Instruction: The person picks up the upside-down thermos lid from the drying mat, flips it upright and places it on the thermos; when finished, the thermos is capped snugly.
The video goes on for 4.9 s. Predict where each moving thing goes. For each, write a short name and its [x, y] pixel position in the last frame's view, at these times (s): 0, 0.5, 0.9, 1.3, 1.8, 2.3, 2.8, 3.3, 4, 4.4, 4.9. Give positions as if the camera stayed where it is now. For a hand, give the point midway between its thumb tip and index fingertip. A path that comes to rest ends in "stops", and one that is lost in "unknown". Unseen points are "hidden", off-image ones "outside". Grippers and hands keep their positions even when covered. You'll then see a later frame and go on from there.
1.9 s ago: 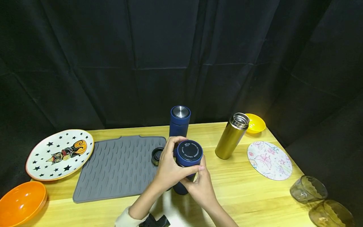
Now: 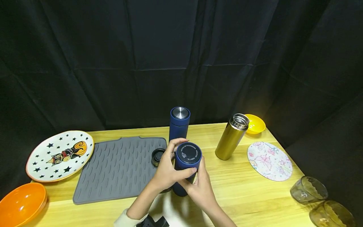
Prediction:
navy blue thermos body: [181, 183] [182, 183] [182, 182] [183, 184] [184, 184] [201, 140] stops
navy thermos lid with black printed top: [188, 155] [187, 156] [186, 157] [188, 156] [188, 158] [207, 116] stops
gold thermos lid: [158, 158] [158, 158] [158, 158] [158, 158] [158, 158] [158, 158] [159, 159] [162, 175] [170, 185] [168, 194] [168, 195]
left hand: [197, 151] [199, 152] [198, 156] [201, 154] [200, 157] [165, 155] [167, 154] [172, 169] [177, 177] [181, 184] [184, 187]
right hand: [189, 162] [189, 162] [187, 162] [188, 161] [188, 161] [208, 124] [208, 124] [190, 160] [182, 179] [184, 188] [182, 192]

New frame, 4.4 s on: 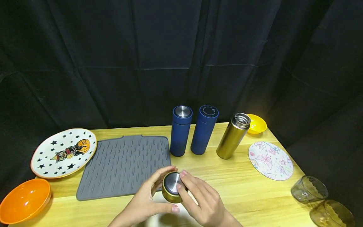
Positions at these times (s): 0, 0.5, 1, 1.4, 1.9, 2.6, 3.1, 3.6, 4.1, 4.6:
gold thermos lid: [174, 187] [174, 188] [169, 176] [165, 172] [163, 172] [180, 157] [201, 151] stops
gold thermos body: [233, 136] [233, 136] [233, 136] [233, 136] [231, 142] [193, 169] [192, 176] stops
left hand: [183, 181] [186, 184] [183, 174] [180, 167] [177, 165] [190, 156] [210, 149] stops
right hand: [187, 185] [184, 189] [216, 147] [241, 129] [235, 133] [196, 160] stops

